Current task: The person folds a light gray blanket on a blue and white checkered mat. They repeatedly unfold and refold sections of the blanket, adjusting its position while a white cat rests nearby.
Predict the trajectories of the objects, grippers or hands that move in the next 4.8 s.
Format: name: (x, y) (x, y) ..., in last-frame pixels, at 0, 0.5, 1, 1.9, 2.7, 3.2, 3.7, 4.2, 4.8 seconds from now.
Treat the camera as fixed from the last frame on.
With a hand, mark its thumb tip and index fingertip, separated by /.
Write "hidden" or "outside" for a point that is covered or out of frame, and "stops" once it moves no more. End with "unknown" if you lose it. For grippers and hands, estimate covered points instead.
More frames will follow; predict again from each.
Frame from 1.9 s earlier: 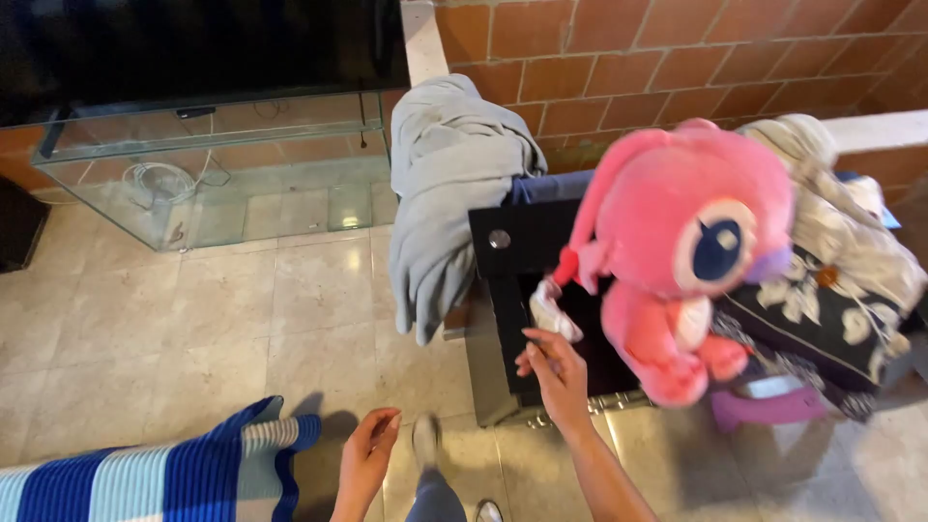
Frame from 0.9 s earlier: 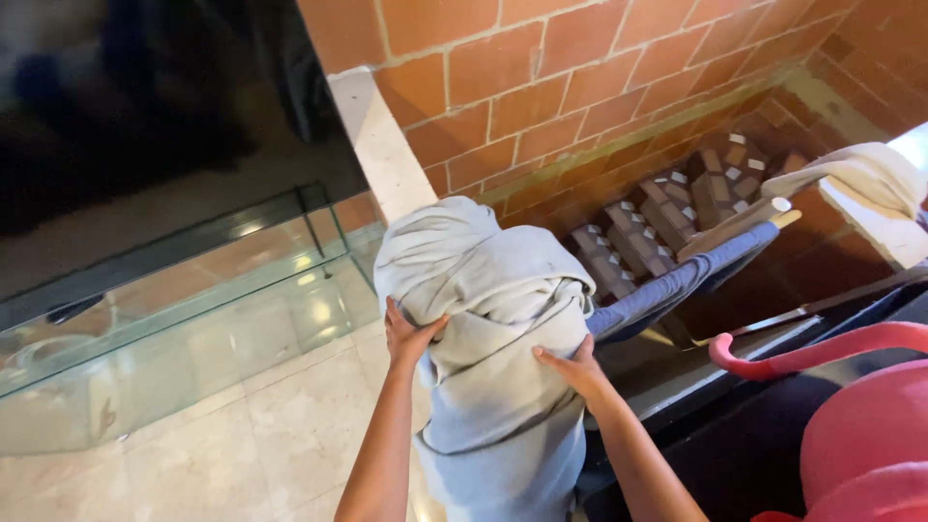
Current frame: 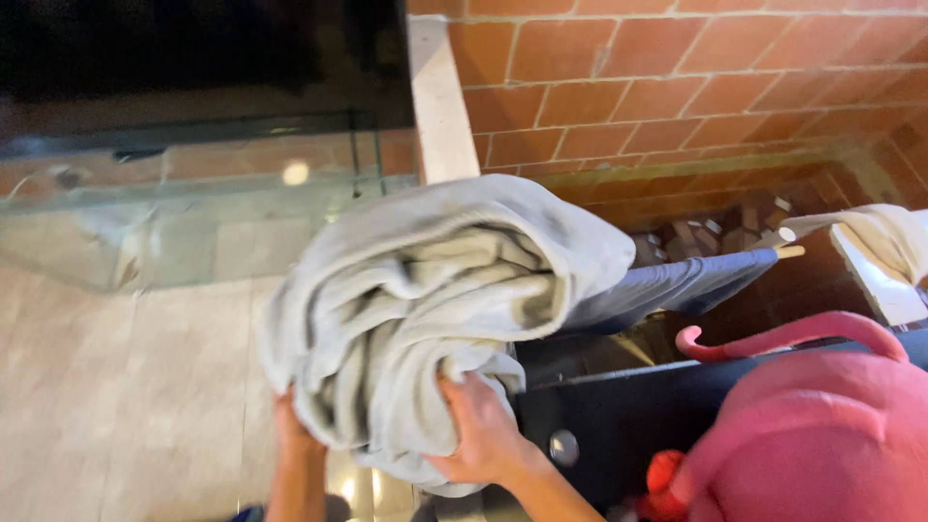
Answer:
light gray blanket: (428, 312) outside outside hidden hidden hidden outside outside hidden
left hand: (330, 368)/(325, 354) outside outside unknown
right hand: (421, 449)/(433, 377) outside outside unknown

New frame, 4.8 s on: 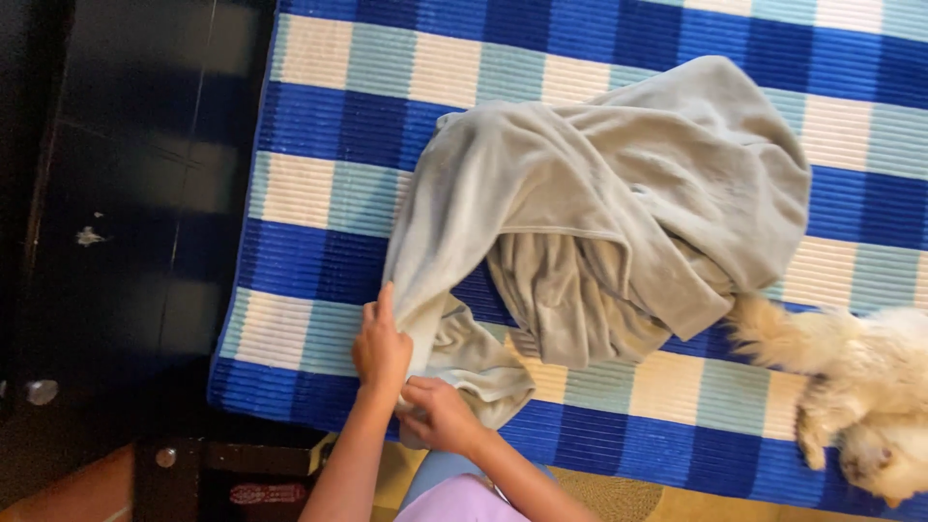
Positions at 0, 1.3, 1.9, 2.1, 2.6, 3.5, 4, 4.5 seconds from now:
light gray blanket: (587, 225) (626, 291) (578, 291) (577, 287) (570, 333) (563, 352) (564, 362) (581, 354)
left hand: (391, 334)/(389, 285) outside outside outside outside outside outside outside
right hand: (398, 411)/(401, 407) (543, 200)/(509, 209) (488, 273)/(466, 265) (468, 320)/(464, 313) outside/(369, 520) outside outside outside

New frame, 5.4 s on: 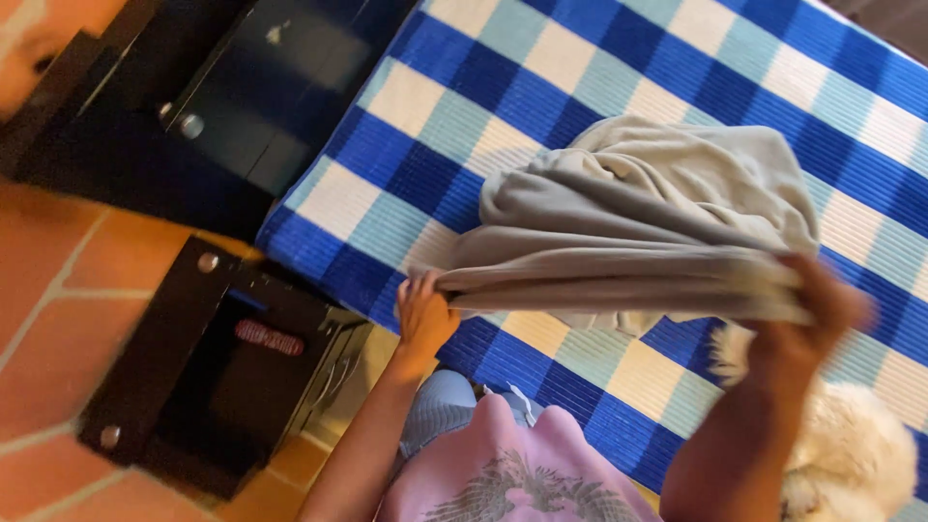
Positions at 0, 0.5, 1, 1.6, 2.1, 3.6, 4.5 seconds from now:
light gray blanket: (638, 225) (633, 231) (646, 221) (659, 243) (677, 248) (648, 272) (660, 255)
left hand: (455, 307)/(445, 300) (476, 338)/(476, 339) (469, 354)/(463, 339) (435, 293)/(443, 283) (581, 414)/(581, 398) (365, 275)/(376, 268) (425, 272)/(428, 243)
right hand: (761, 298)/(794, 259) (674, 366)/(688, 354) (502, 356)/(512, 343) (672, 419)/(716, 436) (603, 442)/(597, 427) (537, 388)/(539, 393) (552, 389)/(562, 377)

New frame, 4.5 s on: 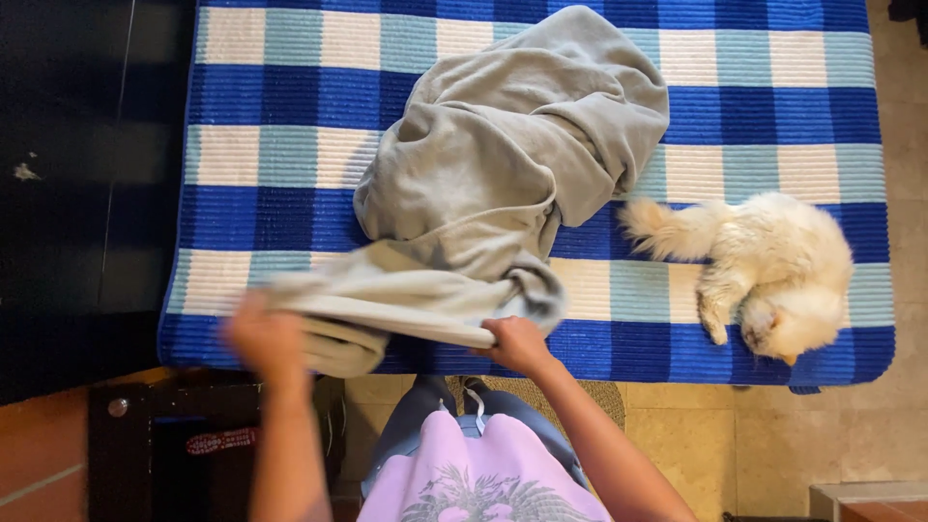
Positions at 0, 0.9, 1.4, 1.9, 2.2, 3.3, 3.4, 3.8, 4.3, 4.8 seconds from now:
light gray blanket: (500, 181) (486, 167) (476, 171) (483, 162) (447, 186) (449, 192) (447, 198) (432, 194) (464, 196) (464, 206)
left hand: (281, 317)/(269, 289) (376, 385)/(385, 376) (277, 428)/(285, 406) (435, 321)/(419, 303) (232, 287)/(214, 288) (302, 405)/(308, 383) (273, 414)/(275, 393) (356, 347)/(351, 345) (444, 420)/(440, 395) (441, 399)/(439, 383)
right hand: (482, 351)/(487, 334) (438, 379)/(420, 362) (465, 307)/(461, 313) (429, 380)/(426, 389) (478, 365)/(478, 372) (508, 319)/(510, 324) (512, 318)/(513, 319) (407, 428)/(422, 412) (404, 377)/(420, 376) (485, 316)/(479, 294)

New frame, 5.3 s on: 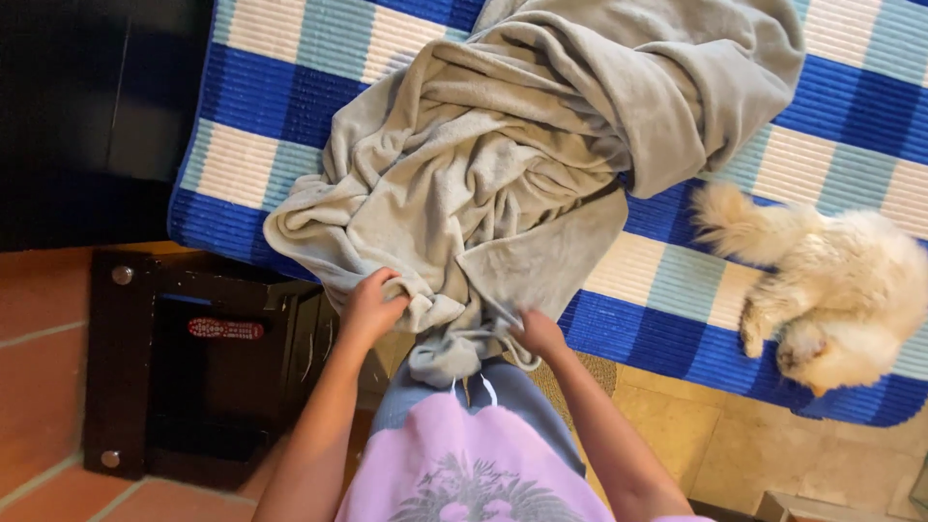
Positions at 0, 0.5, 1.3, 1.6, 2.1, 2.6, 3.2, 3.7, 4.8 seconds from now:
light gray blanket: (522, 152) (525, 146) (490, 179) (468, 208) (478, 228) (535, 229) (655, 419) (613, 306) (588, 268)
left hand: (411, 299)/(407, 283) (371, 293)/(371, 296) (435, 340)/(435, 352) (420, 364)/(423, 378) (446, 392)/(425, 384) (449, 364)/(442, 360) outside (517, 429)/(518, 427) (571, 468)/(551, 463)
right hand: (507, 328)/(512, 310) (475, 279)/(470, 271) (458, 339)/(444, 341) (448, 355)/(427, 341) (462, 390)/(449, 379) (613, 451)/(605, 434) outside outside (556, 440)/(546, 415)

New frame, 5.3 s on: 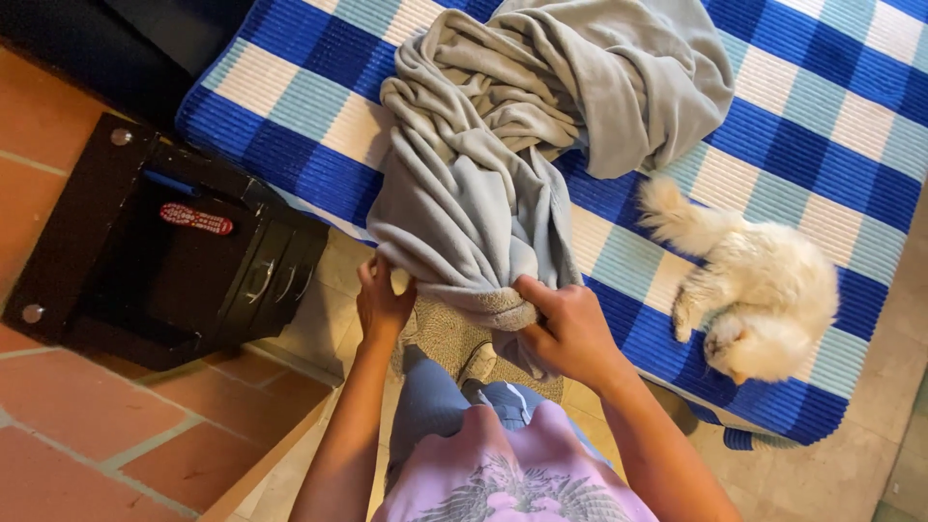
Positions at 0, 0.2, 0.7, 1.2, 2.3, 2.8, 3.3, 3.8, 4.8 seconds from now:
light gray blanket: (529, 138) (528, 124) (521, 147) (551, 145) (551, 153) (495, 168) (505, 182) (521, 157) (505, 179)
left hand: (414, 279)/(392, 254) (424, 258)/(410, 238) (284, 284)/(279, 272) (295, 309)/(299, 304) (394, 234)/(402, 226) (220, 206)/(208, 200) (325, 313)/(311, 308) (534, 359)/(517, 359) (484, 309)/(479, 300)
right hand: (513, 327)/(515, 305) (509, 333)/(504, 305) (668, 275)/(664, 249) (696, 262)/(696, 237) (692, 348)/(701, 312) (643, 365)/(646, 334) (560, 367)/(564, 358) (461, 396)/(482, 416) (470, 386)/(480, 434)

